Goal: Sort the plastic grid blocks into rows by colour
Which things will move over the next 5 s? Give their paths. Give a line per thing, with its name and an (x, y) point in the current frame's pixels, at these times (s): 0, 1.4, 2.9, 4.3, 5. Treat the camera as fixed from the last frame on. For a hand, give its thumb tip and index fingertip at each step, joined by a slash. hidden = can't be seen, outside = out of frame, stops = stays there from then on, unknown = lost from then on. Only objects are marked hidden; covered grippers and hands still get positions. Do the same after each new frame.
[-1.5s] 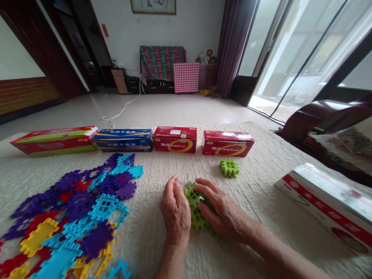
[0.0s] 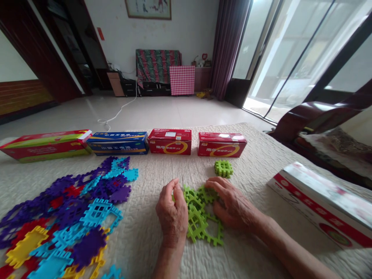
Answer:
green solid square block: hidden (188, 205) (188, 205) (190, 207) (196, 207)
green round-hole square block: (206, 195) hidden (210, 197) (225, 164) (225, 164)
right hand: (221, 204)/(204, 187) (201, 206)/(197, 196) (218, 206)/(207, 193) (198, 212)/(189, 196) (197, 196)/(197, 194)

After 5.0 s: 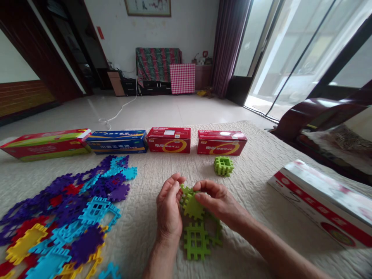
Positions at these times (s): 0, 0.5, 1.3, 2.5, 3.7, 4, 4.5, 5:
green solid square block: (193, 205) (200, 197) (189, 190) (196, 190) (223, 186) (212, 197) stops
green triangle block: (186, 192) (197, 179) (203, 177) hidden (204, 202) stops
green round-hole square block: (224, 162) (224, 162) (224, 162) (224, 162) (224, 162) (224, 162) (224, 163) (230, 176)
left hand: (179, 181)/(179, 176) (191, 184)/(184, 174) (188, 192)/(187, 177) (188, 181)/(187, 176) (196, 192)/(195, 182) stops
right hand: (195, 194)/(195, 192) (202, 186)/(204, 181) (206, 180)/(208, 177) (201, 203)/(193, 183) (229, 198)/(223, 180) (228, 180)/(226, 165) (224, 169)/(220, 161) (231, 182)/(227, 169)

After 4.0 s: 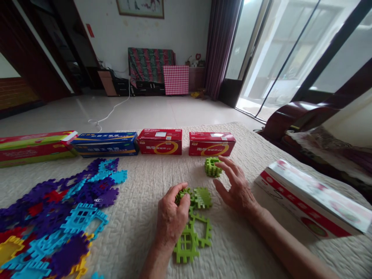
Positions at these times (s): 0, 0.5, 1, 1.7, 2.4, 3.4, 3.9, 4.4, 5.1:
green solid square block: (202, 198) (202, 198) (202, 198) (202, 198) (212, 199) (217, 182) stops
green round-hole square block: (213, 163) (214, 164) (219, 176) (217, 178) (216, 172) stops
right hand: (217, 181)/(216, 166) (215, 170)/(210, 162) (221, 182)/(216, 170) (220, 187)/(213, 174) (215, 208)/(206, 191) (221, 189)/(216, 174) (226, 180)/(227, 175) (223, 180)/(225, 172) (223, 178)/(225, 170)

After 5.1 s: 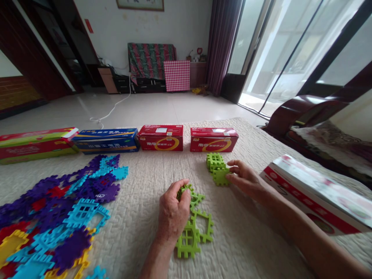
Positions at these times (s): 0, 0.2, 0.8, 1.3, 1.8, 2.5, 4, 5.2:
green openwork grid block: (185, 191) (185, 191) (185, 191) (186, 190) (189, 191) (194, 191) (197, 193) (223, 180)
left hand: (186, 189)/(189, 182) (186, 190)/(189, 182) (186, 189)/(189, 182) (188, 189)/(188, 178) (190, 189)/(188, 175) (192, 200)/(193, 176) (188, 192)/(195, 193) (179, 185)/(180, 181)
right hand: (225, 174)/(227, 166) (225, 175)/(226, 166) (228, 173)/(230, 166) (210, 201)/(202, 189) (204, 195)/(203, 198) (203, 194)/(204, 193) (211, 208)/(203, 201) (231, 189)/(219, 173)

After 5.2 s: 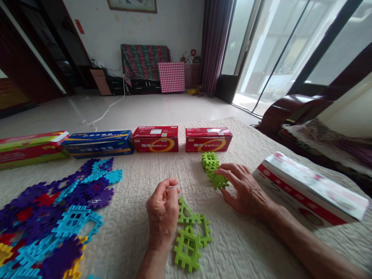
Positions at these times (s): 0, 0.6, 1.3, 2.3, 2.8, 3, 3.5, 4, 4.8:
green window lattice square block: (188, 249) (188, 249) (188, 249) (188, 249) (188, 249) (188, 249) (188, 249) (188, 249) (202, 216)
green triangle block: (187, 214) (187, 214) (187, 214) (186, 208) (188, 207) (189, 201) (190, 199) (187, 201) (187, 201)
left hand: (174, 187)/(176, 182) (168, 186)/(171, 181) (163, 187)/(164, 179) (164, 188)/(167, 179) (165, 188)/(168, 179) (167, 189)/(171, 180) (171, 190)/(179, 182) (166, 188)/(172, 180) (166, 187)/(170, 179)
right hand: (226, 188)/(214, 173) (216, 204)/(204, 191) (197, 223)/(188, 218) (203, 212)/(199, 212) (205, 208)/(202, 211) (205, 204)/(202, 207) (206, 204)/(204, 207) (204, 224)/(199, 223) (210, 230)/(194, 209)

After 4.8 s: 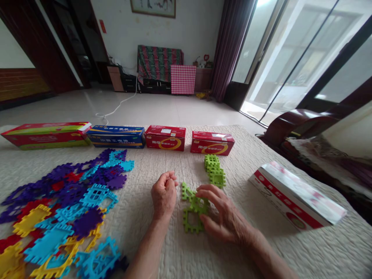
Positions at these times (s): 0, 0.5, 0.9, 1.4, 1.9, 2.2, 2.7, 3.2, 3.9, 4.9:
green window lattice square block: (201, 205) (201, 205) (206, 201) (219, 183) stops
green open square frame block: (194, 220) (194, 220) (194, 220) (194, 220) (194, 220) (194, 220) (192, 220) (197, 219) (216, 197) (221, 185)
green triangle block: (188, 193) (188, 193) (188, 193) (188, 193) (188, 193) (188, 193) (190, 192) (193, 194) (195, 197) (190, 194)
left hand: (171, 179)/(175, 173) (171, 180)/(175, 174) (172, 179)/(175, 174) (172, 180)/(175, 174) (172, 180)/(176, 174) (175, 182)/(181, 177) (178, 185)/(188, 180) (187, 187)/(195, 181) (190, 190)/(195, 187) (179, 183)/(185, 177)
right hand: (206, 217)/(194, 199) (199, 211)/(200, 192) (204, 206)/(205, 194) (224, 192)/(220, 177) (224, 194)/(219, 178) (205, 203)/(199, 193) (201, 222)/(194, 211) (203, 233)/(195, 214) (219, 208)/(219, 200) (221, 211)/(213, 203)

